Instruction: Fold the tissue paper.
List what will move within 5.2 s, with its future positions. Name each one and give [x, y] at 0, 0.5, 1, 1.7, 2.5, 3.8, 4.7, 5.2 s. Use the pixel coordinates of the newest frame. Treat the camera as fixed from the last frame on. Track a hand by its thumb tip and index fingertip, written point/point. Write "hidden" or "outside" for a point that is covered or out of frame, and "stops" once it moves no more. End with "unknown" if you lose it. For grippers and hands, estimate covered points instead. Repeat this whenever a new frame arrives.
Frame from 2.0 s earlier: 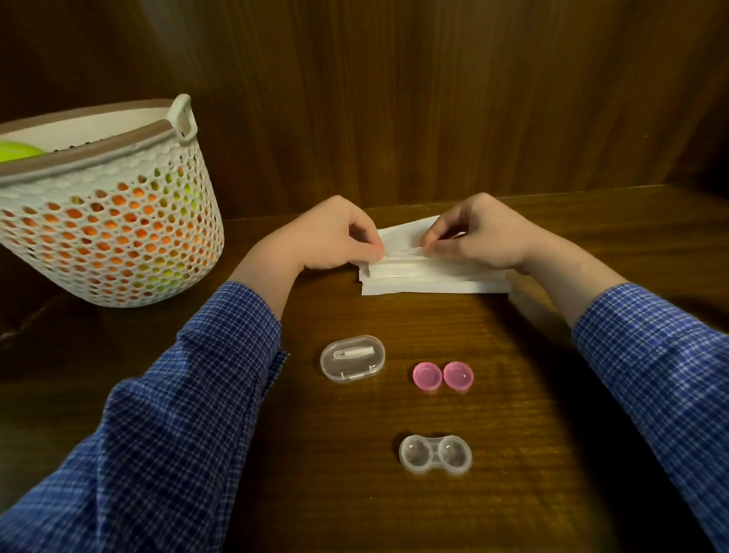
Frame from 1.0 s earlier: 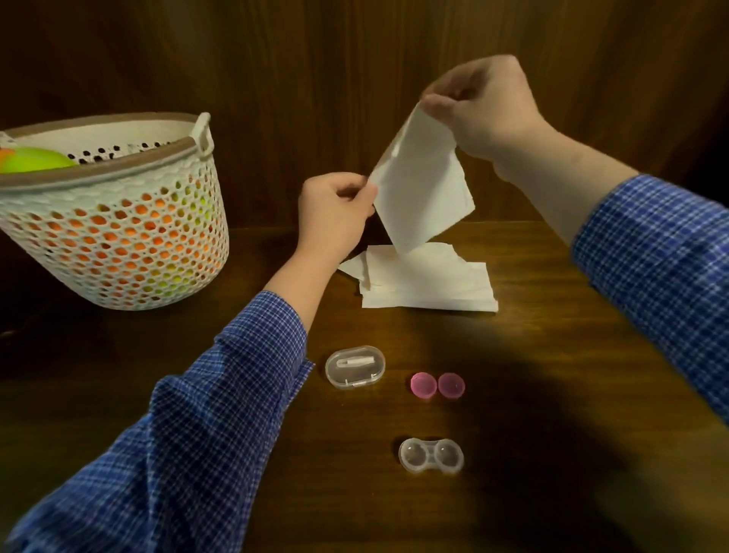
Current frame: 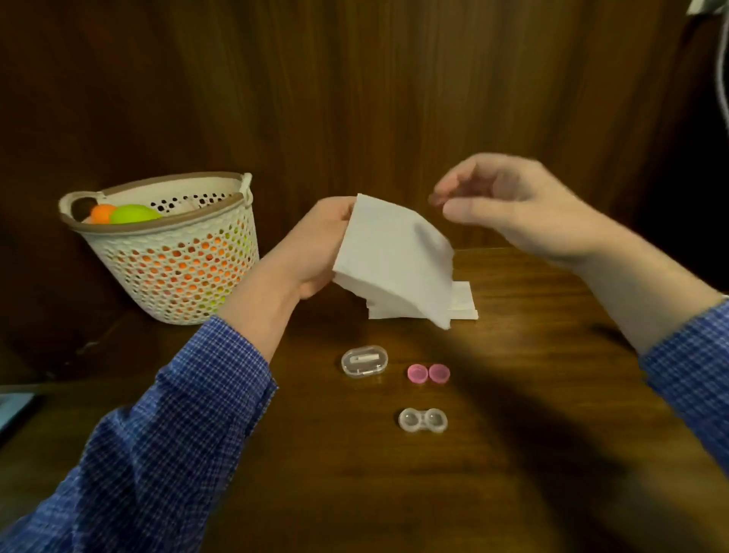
white tissue sheet: [396, 258] [377, 311] [394, 377] [401, 369] [400, 425] [392, 370] [395, 351] [409, 388]
left hand: [393, 218]/[406, 221] [284, 245]/[355, 296] [352, 324]/[371, 331] [342, 334]/[365, 348] [373, 364]/[388, 375] [343, 331]/[358, 342] [372, 356]/[385, 333] [358, 370]/[371, 379]
right hand: [437, 209]/[435, 200] [425, 303]/[424, 330] [413, 348]/[407, 368] [422, 347]/[412, 351] [411, 358]/[404, 365] [397, 376]/[386, 374] [428, 362]/[401, 353] [434, 371]/[441, 384]

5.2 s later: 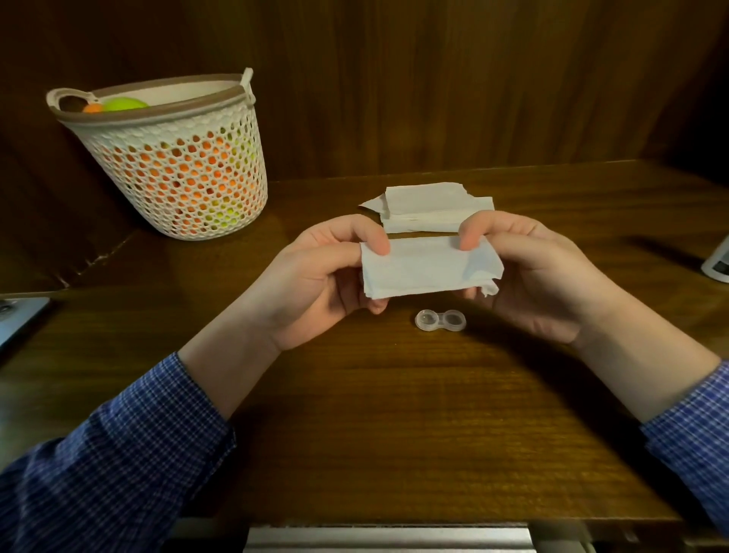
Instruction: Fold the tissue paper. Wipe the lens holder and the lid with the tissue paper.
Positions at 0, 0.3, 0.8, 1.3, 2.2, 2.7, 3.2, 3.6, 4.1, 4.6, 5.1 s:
white tissue sheet: [431, 267] [426, 294] [430, 313] [437, 272] [421, 304] [426, 280] [423, 288] [419, 264] [479, 293] [468, 319] [462, 319]
left hand: [375, 255]/[390, 255] [381, 258]/[377, 288] [413, 294]/[413, 295] [403, 266]/[414, 256] [404, 297]/[411, 243] [402, 279]/[416, 273] [417, 281]/[416, 286] [429, 289]/[429, 284] [442, 327]/[443, 281] [433, 327]/[439, 321] [429, 330]/[440, 317]
right hand: [458, 252]/[468, 256] [437, 273]/[447, 274] [427, 296]/[418, 245] [442, 266]/[413, 252] [429, 297]/[426, 281] [434, 270]/[430, 264] [425, 280]/[425, 276] [431, 273]/[414, 270] [470, 305]/[462, 295] [454, 332]/[437, 323] [446, 333]/[429, 329]

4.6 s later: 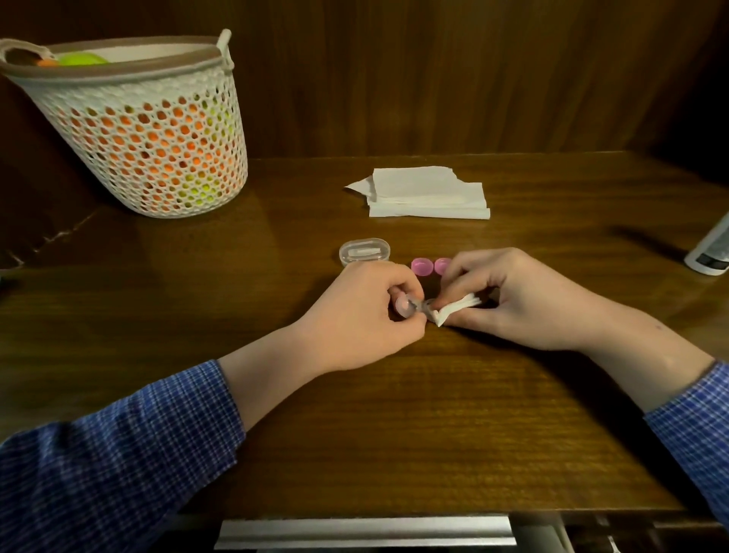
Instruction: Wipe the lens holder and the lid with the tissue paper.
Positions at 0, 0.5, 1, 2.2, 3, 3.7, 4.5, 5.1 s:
white tissue sheet: [456, 307] [449, 306] [458, 260] [445, 328] [440, 324] [452, 256] [447, 270] [445, 301]
clear double-well contact lens holder: [419, 306] [417, 306] [421, 251] [417, 308] [413, 299] [413, 254] [410, 256] [408, 279]
left hand: [419, 314]/[426, 308] [415, 317]/[426, 304] [423, 275]/[436, 260] [408, 321]/[424, 338] [411, 306]/[426, 329] [411, 271]/[428, 276] [412, 267]/[432, 281] [416, 289]/[433, 305]
right hand: [441, 320]/[423, 310] [432, 321]/[415, 316] [437, 276]/[421, 278] [437, 318]/[409, 327] [432, 324]/[402, 314] [451, 251]/[431, 263] [434, 277]/[421, 266] [425, 313]/[407, 300]

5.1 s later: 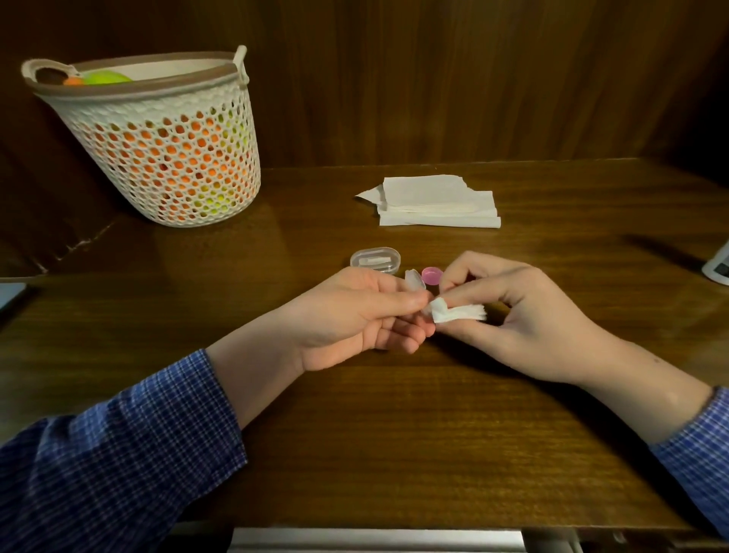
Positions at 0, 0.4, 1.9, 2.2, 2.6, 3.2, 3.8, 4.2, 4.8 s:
white tissue sheet: [456, 311] [464, 283] [463, 282] [461, 275] [460, 271] [445, 314] [455, 292] [459, 281] [463, 278]
clear double-well contact lens holder: [419, 291] [426, 276] [436, 281] [436, 274] [426, 276] [423, 291] [422, 279] [422, 271] [423, 280]
left hand: [426, 299]/[443, 315] [429, 291]/[440, 287] [430, 295]/[439, 254] [427, 284]/[443, 248] [422, 265]/[441, 265] [426, 284]/[441, 294] [421, 276]/[436, 273] [420, 283]/[421, 251] [425, 267]/[447, 271]
right hand: [436, 323]/[418, 310] [441, 290]/[433, 307] [442, 278]/[422, 294] [453, 265]/[430, 270] [450, 280]/[436, 266] [435, 315]/[414, 301] [430, 303]/[413, 300] [429, 289]/[419, 308] [454, 280]/[436, 264]

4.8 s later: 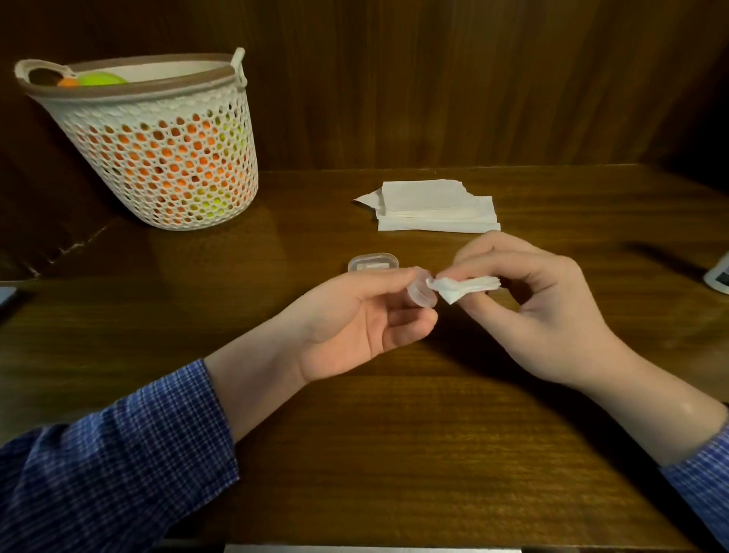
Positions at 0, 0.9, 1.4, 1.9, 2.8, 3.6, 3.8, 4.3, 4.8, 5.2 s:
white tissue sheet: [462, 287] [440, 325] [446, 293] [465, 267] [467, 259] [444, 278] [448, 281] [445, 273] [443, 282] [447, 273]
clear double-well contact lens holder: [421, 288] [415, 305] [421, 275] [416, 276] [415, 273] [416, 277] [418, 279] [419, 282] [414, 280] [418, 270]
left hand: [424, 276]/[446, 280] [420, 293]/[431, 290] [414, 279]/[422, 255] [413, 264]/[428, 255] [410, 263]/[420, 253] [412, 271]/[426, 262] [412, 270]/[426, 263] [417, 276]/[430, 266] [414, 281]/[418, 265] [417, 280]/[418, 256]
right hand: [453, 289]/[435, 273] [422, 332]/[402, 320] [439, 297]/[416, 309] [449, 279]/[437, 276] [448, 264]/[439, 277] [433, 295]/[420, 290] [434, 295]/[416, 289] [431, 293]/[422, 287] [428, 299]/[412, 301] [430, 295]/[411, 292]

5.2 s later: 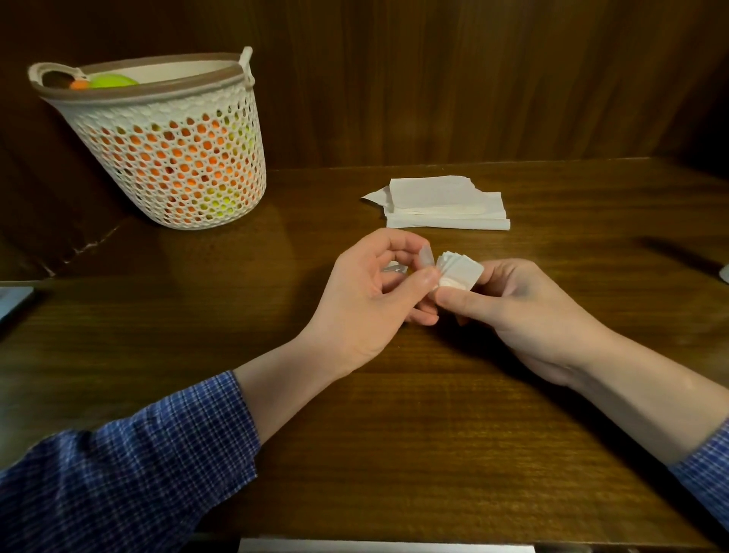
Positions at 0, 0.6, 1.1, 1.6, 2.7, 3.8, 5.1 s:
white tissue sheet: [458, 270] [452, 306] [459, 276] [476, 242] [471, 252] [469, 259] [471, 252]
clear double-well contact lens holder: [428, 267] [418, 295] [431, 307] [424, 267] [438, 277] [439, 272] [439, 291]
left hand: [428, 277]/[429, 253] [430, 284]/[445, 310] [428, 293]/[443, 284] [412, 258]/[430, 251] [425, 270]/[441, 255] [436, 281]/[433, 247] [434, 289]/[437, 254]
right hand: [442, 292]/[422, 290] [436, 308]/[425, 301] [441, 294]/[424, 298] [458, 261]/[455, 270] [454, 266]/[444, 268] [445, 271]/[432, 268] [448, 270]/[438, 271]

